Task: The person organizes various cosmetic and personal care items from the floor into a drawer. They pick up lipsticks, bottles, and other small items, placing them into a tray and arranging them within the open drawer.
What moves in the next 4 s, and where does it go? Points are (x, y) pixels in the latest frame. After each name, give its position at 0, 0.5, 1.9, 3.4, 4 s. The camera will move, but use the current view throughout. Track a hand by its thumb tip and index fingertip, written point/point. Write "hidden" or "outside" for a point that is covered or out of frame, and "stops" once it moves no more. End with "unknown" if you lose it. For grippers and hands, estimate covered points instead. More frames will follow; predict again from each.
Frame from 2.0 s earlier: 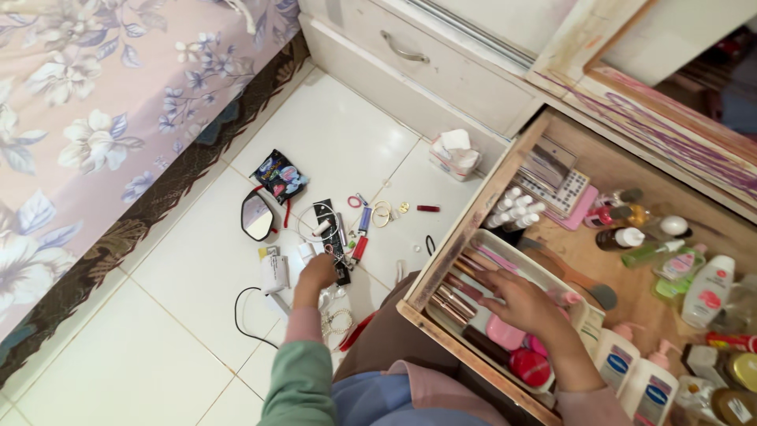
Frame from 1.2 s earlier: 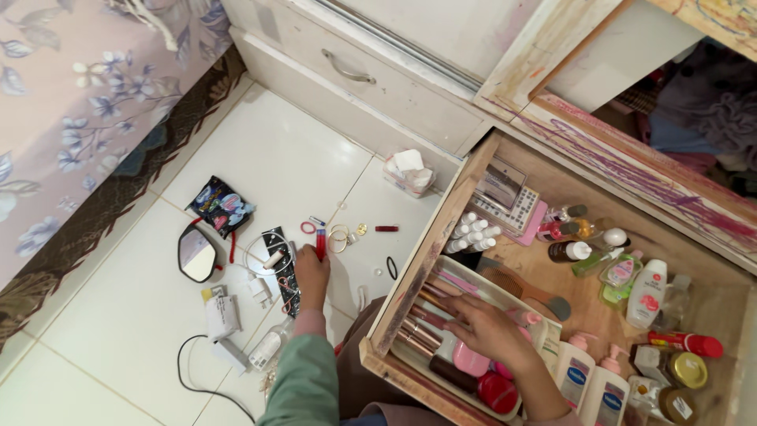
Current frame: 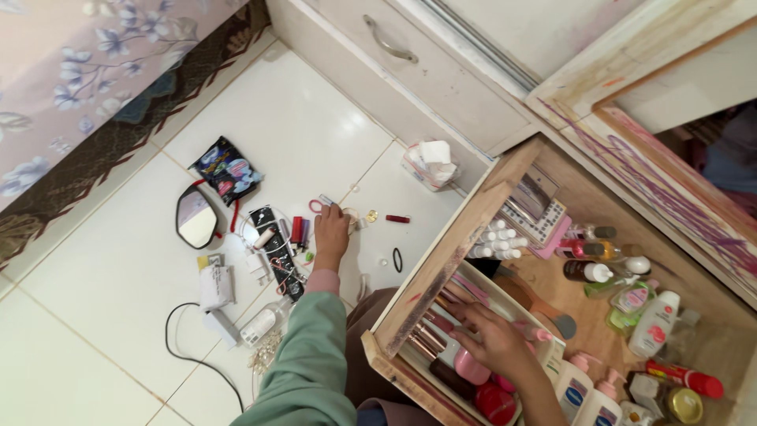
gold bangles: (351, 220) (350, 219) (507, 300) (508, 313) (510, 318)
brown wooden comb: (535, 302) (535, 302) (521, 297) outside outside
left hand: (342, 224)/(345, 221) (344, 224)/(348, 212) (501, 301)/(505, 296) (513, 304)/(513, 302) (512, 308)/(511, 304)
right hand: (453, 336)/(448, 305) (454, 335)/(453, 310) (552, 333)/(557, 315) outside outside

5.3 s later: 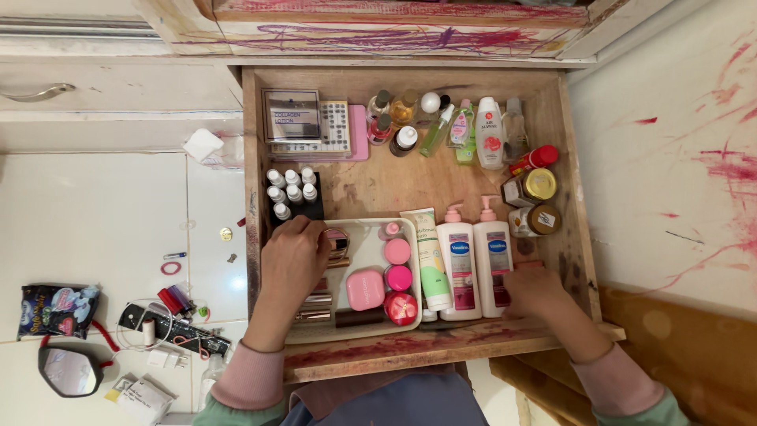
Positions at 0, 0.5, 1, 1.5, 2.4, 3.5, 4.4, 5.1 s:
gold bangles: (336, 243) (357, 249) (357, 195) (342, 193) stops
small gold brooch: (226, 234) (226, 234) (226, 234) (226, 234) (226, 234) (206, 232) (355, 176) (342, 189)
tiny silver clip: (232, 258) (232, 258) (232, 258) (232, 258) hidden hidden (311, 255) (303, 254)
left hand: (323, 235)/(320, 232) (345, 243)/(344, 240) (324, 222)/(317, 214) (254, 205)/(252, 196) (230, 258)/(224, 257) (207, 239)/(201, 240) (312, 267)/(307, 263) (302, 260)/(299, 254)
right hand: (509, 316)/(515, 293) (374, 256)/(376, 230) (364, 186)/(369, 184) (349, 189)/(356, 182) (340, 267)/(344, 254) (335, 271)/(331, 256) (364, 180)/(358, 169) (332, 185)/(334, 179)

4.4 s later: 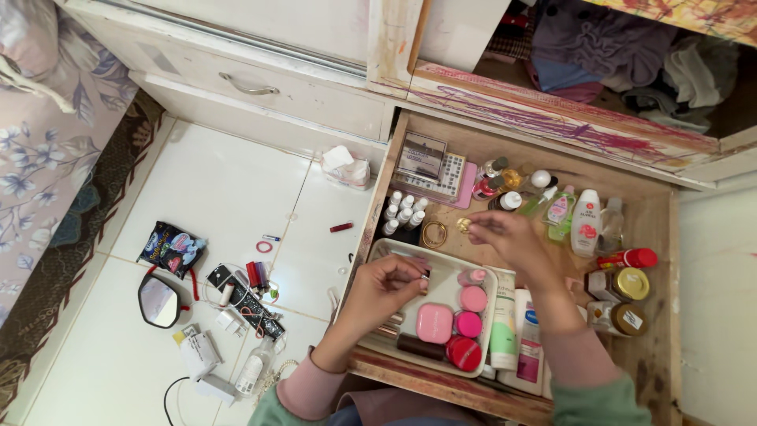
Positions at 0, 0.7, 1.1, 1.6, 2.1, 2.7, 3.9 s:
small gold brooch: (464, 225) (433, 235) stops
tiny silver clip: (426, 275) (419, 271) (420, 265) (449, 227) hidden hidden hidden
left hand: (423, 285)/(420, 280) (416, 276)/(416, 271) (417, 273)/(407, 258) (417, 273)/(409, 255) (413, 268)/(404, 250) (258, 237)/(252, 232) (225, 336)/(214, 331)
right hand: (474, 231)/(470, 220) (441, 226)/(444, 222) (430, 264)/(425, 257) (448, 230)/(450, 226) (451, 248)/(444, 223) (457, 245)/(453, 221) (324, 373)/(305, 356)

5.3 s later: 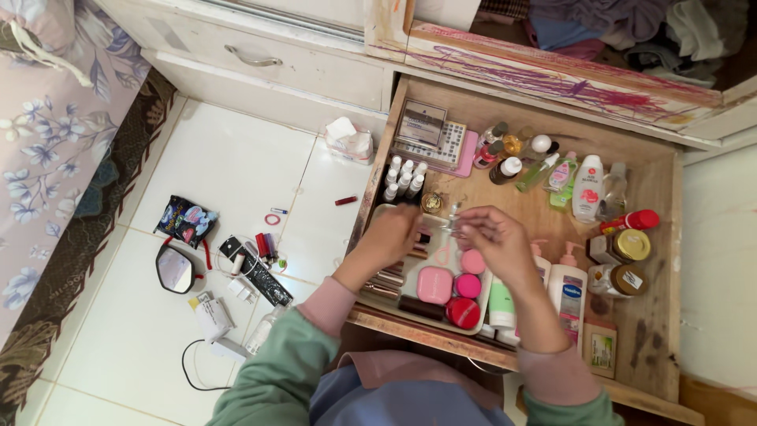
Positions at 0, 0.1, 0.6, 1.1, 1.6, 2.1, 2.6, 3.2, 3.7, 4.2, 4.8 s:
eyelash curler with pink handles: (451, 230) (464, 235) (415, 289) (425, 275) (422, 229) (447, 218) (526, 204) (466, 201) (470, 192) stops
left hand: (416, 228)/(414, 222) (403, 256)/(411, 231) (403, 234)/(414, 221) (405, 242)/(416, 228) (398, 261)/(409, 244) (398, 260)/(413, 245) (393, 260)/(406, 246) (392, 259)/(403, 247) (399, 261)/(413, 239) (367, 229)/(383, 208) (283, 288)/(270, 273)
right hand: (465, 228)/(462, 218) (480, 229)/(476, 217) (422, 286)/(401, 278) (429, 274)/(417, 268) (432, 225)/(429, 218) (450, 211)/(449, 205) (553, 204)/(548, 199) (478, 208)/(476, 204) (496, 192)/(492, 187) (476, 236)/(470, 219) (425, 266)/(418, 257)

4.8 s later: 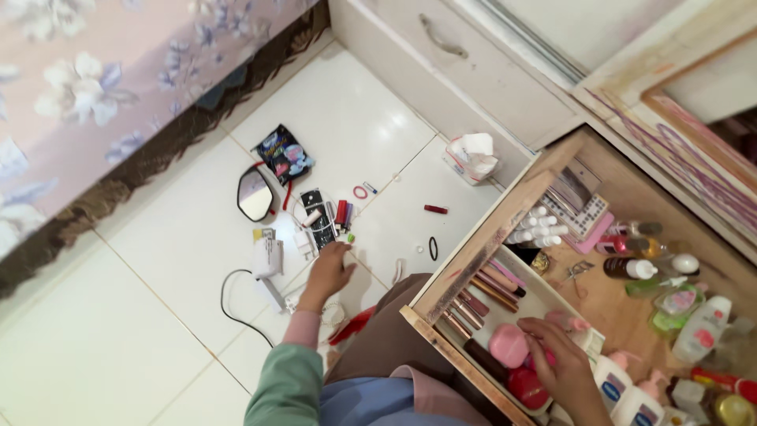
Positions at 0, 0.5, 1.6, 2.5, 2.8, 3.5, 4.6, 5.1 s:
clear bottle with white label: (309, 294) (309, 294) (312, 287) (566, 306) (600, 347) (714, 341) (729, 346) (734, 345)
slim green spray bottle: (653, 285) (653, 285) (653, 285) (653, 285) (653, 285) (653, 285) (653, 285) (638, 276)
left hand: (352, 268)/(348, 247) (407, 280)/(425, 269) (308, 307)/(298, 278) (555, 294)/(578, 288) (601, 358)/(623, 334) (586, 368)/(605, 336) (676, 343)/(690, 339) (699, 328)/(717, 294)
right hand: (529, 340)/(525, 326) (520, 331)/(516, 322) (523, 325)/(518, 314) (553, 364)/(570, 325) (592, 387)/(601, 359) (709, 353)/(710, 349) (735, 360)/(718, 346) (735, 372)/(714, 358)

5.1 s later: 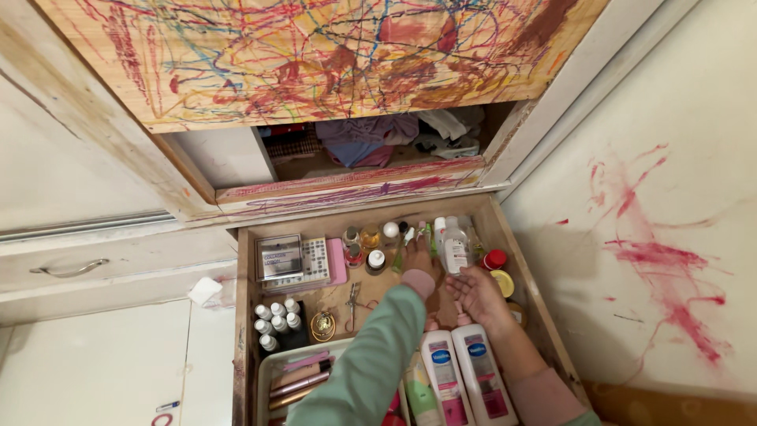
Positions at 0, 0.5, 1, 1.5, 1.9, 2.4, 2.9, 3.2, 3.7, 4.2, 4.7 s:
clear bottle with white label: (455, 251) (467, 244) (437, 252) (466, 241) stops
slim green spray bottle: (402, 251) (411, 235) (416, 244) (414, 238) (412, 237) (410, 242) (414, 248) stops
dark brown bottle with white cap: (375, 262) (375, 262) (375, 262) (375, 262) (375, 262) (375, 262) (375, 262) (375, 262) (394, 252) (400, 250) (401, 249)
left hand: (436, 259)/(422, 232) (429, 265)/(415, 237) (412, 240)/(407, 229) (419, 243)/(414, 234) (410, 244)/(407, 236) (408, 252)/(413, 249) (412, 260)/(410, 257) (410, 261)/(413, 255) (404, 256)/(387, 240) (392, 248)/(413, 243) (324, 320)/(339, 292)
right hand: (466, 269)/(456, 270) (463, 268)/(457, 251) (443, 274)/(442, 263) (467, 261)/(477, 239) (456, 285)/(468, 252) (446, 288)/(452, 262) (444, 295)/(442, 271) (424, 298)/(413, 269) (433, 294)/(425, 275) (436, 303)/(422, 275) (426, 355)/(394, 332)

